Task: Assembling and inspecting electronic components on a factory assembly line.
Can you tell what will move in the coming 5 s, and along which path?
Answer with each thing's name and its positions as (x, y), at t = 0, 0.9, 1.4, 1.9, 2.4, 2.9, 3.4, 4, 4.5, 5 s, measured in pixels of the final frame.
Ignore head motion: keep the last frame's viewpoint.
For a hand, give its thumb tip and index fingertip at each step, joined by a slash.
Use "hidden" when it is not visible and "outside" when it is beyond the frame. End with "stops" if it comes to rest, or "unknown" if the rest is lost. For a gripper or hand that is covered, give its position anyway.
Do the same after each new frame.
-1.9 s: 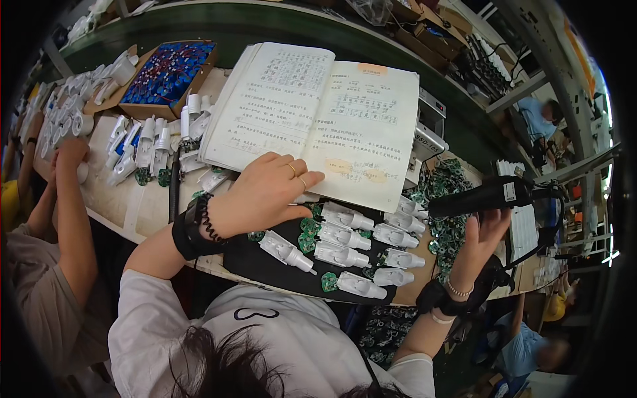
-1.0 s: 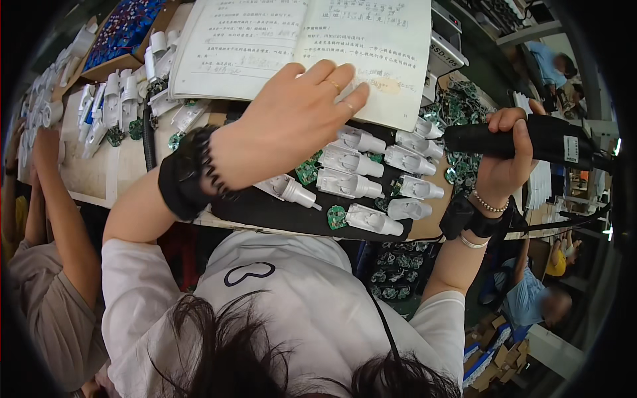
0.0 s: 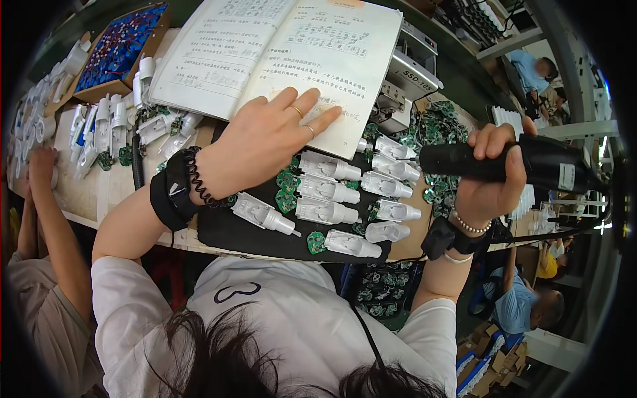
black electric screwdriver: (506, 162) (492, 223) (492, 223) (488, 221) (494, 230) (481, 231) (487, 233) (473, 219) (468, 213) (394, 229)
open workbook: (271, 55) (258, 66) stops
left hand: (294, 136)/(338, 111) (352, 221)/(349, 211) (348, 220)/(350, 208) (356, 222)/(360, 206) (357, 221)/(352, 212) (354, 219)/(348, 212) (302, 227)/(311, 207) (296, 236)/(310, 221) (303, 235)/(315, 221) (312, 231)/(318, 219)
right hand: (516, 154)/(521, 109) (518, 251)/(536, 174) (521, 250)/(538, 170) (520, 249)/(539, 170) (528, 266)/(554, 186) (514, 268)/(542, 182) (514, 258)/(544, 186) (497, 237)/(522, 174) (493, 230)/(515, 168) (388, 260)/(429, 202)

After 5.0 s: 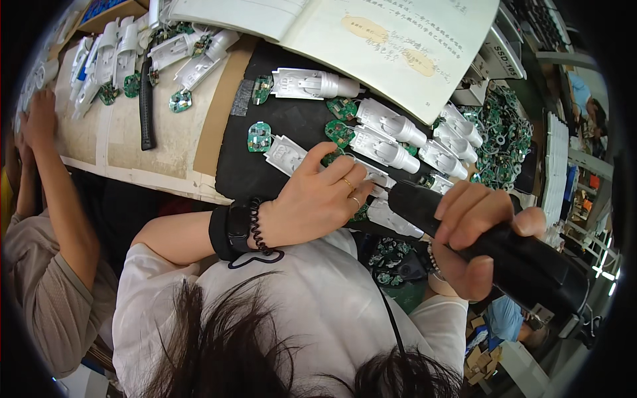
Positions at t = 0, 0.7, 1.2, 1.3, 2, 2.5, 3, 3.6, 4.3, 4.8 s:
black electric screwdriver: (488, 241) (456, 226) (461, 226) (463, 222) (572, 162) (551, 124) (539, 226) (498, 183) (489, 180) (565, 203)
left hand: (355, 196)/(364, 183) (356, 197)/(361, 188) (353, 198)/(360, 189) (354, 198)/(361, 189) (358, 201)/(367, 188) (364, 183)/(378, 157) (367, 204)/(386, 156) (366, 207)/(373, 158) (369, 209)/(368, 161) (373, 205)/(384, 156)
right hand: (471, 274)/(532, 222) (425, 241)/(476, 205) (438, 233)/(479, 200) (434, 233)/(479, 199) (589, 160)/(593, 131) (543, 99)/(555, 83) (552, 245)/(590, 195) (476, 187)/(513, 138) (454, 175)/(487, 149) (577, 212)/(596, 181)

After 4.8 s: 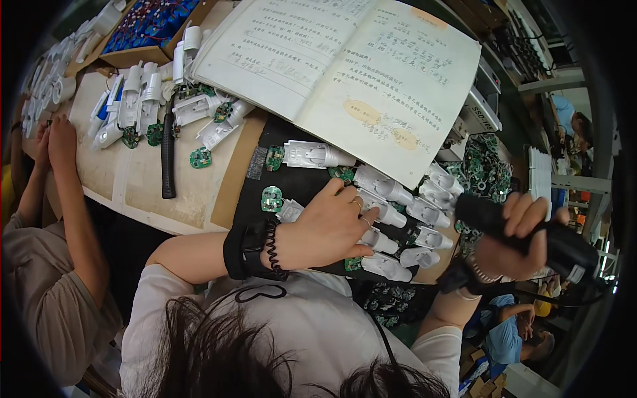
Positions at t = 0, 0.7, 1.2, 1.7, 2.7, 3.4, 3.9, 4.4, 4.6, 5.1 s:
black electric screwdriver: (527, 232) (526, 139) (522, 219) (484, 237) (457, 197) (533, 223) (519, 140) (521, 248) (520, 254) (520, 248)
left hand: (365, 252)/(373, 211) (366, 239)/(369, 196) (360, 240)/(370, 200) (361, 233)/(377, 190) (363, 238)/(367, 189) (365, 234)/(374, 186) (358, 232)/(365, 186) (375, 256)/(393, 208) (393, 271)/(414, 224) (414, 262)/(423, 209)
right hand: (539, 236)/(557, 206) (515, 119)/(530, 106) (534, 214)/(557, 186) (489, 248)/(527, 201) (433, 189)/(464, 162) (541, 217)/(566, 190) (507, 120)/(519, 106) (520, 238)/(540, 207) (519, 247)/(541, 217) (518, 246)/(540, 217)

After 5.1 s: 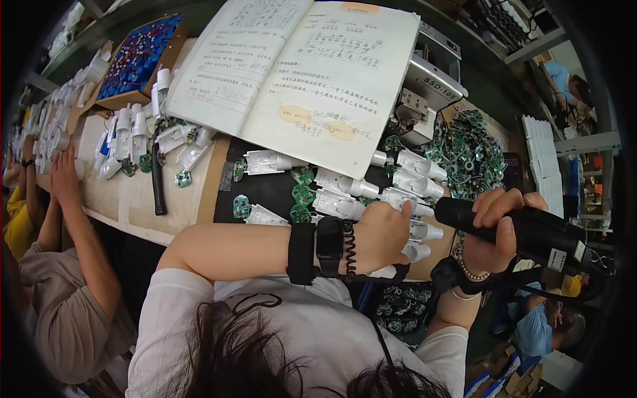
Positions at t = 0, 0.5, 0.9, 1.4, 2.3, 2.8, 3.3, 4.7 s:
black electric screwdriver: (511, 228) (506, 217) (497, 214) (485, 211) (483, 206) (484, 204) (520, 136) (521, 244)
left hand: (404, 261)/(408, 203) (398, 263)/(402, 205) (393, 265)/(401, 209) (392, 267)/(399, 216) (391, 264)/(399, 209) (390, 263)/(398, 209) (400, 262)/(407, 204) (376, 294)/(396, 264)
right hand: (507, 226)/(531, 186) (499, 219)/(522, 175) (483, 216)/(506, 178) (462, 209)/(492, 178) (460, 202)/(478, 177) (456, 201)/(473, 179) (508, 115)/(523, 90) (543, 248)/(566, 196)

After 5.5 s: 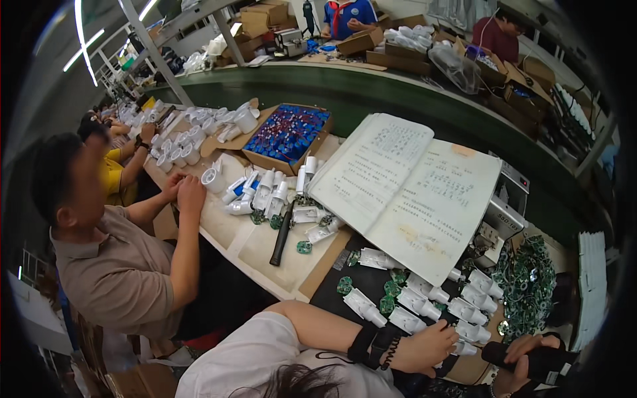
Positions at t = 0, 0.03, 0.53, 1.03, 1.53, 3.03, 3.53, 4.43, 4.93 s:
black electric screwdriver: (527, 360) (528, 361) (519, 374) (513, 367) (505, 354) (545, 228) (542, 233) (531, 343) (518, 346)
left hand: (430, 377)/(442, 349) (430, 376)/(444, 348) (426, 376)/(447, 350) (417, 370)/(450, 347) (422, 367)/(445, 349) (427, 367)/(453, 346) (428, 366)/(453, 345) (431, 377)/(459, 354) (434, 373)/(455, 353)
right hand: (513, 375)/(557, 331) (514, 372)/(556, 331) (512, 376)/(538, 355) (499, 377)/(529, 350) (493, 358)/(516, 336) (538, 212)/(542, 200) (532, 216)/(533, 210) (530, 344)/(553, 316) (505, 347)/(528, 330)

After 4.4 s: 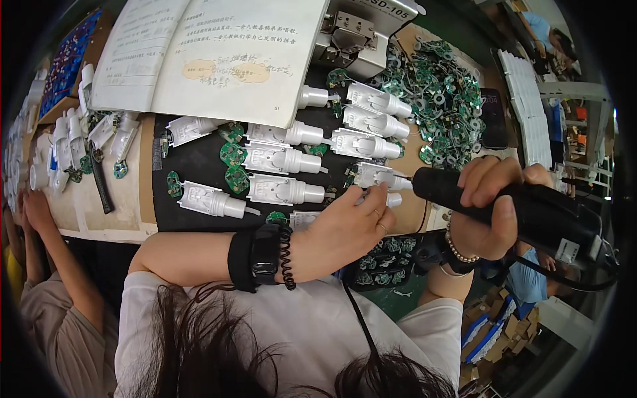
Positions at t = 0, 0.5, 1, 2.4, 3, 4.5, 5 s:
black electric screwdriver: (508, 206) (480, 205) (473, 200) outside (500, 96) (459, 106) (505, 89)
left hand: (359, 243)/(381, 206) (359, 238)/(374, 206) (364, 229)/(372, 208) (364, 221)/(377, 174) (381, 209)/(381, 158) stops
right hand: (507, 209)/(535, 159) (457, 207)/(489, 175) (447, 204)/(475, 171) outside (493, 77)/(504, 40) (440, 104)/(455, 72) (503, 68)/(519, 39)

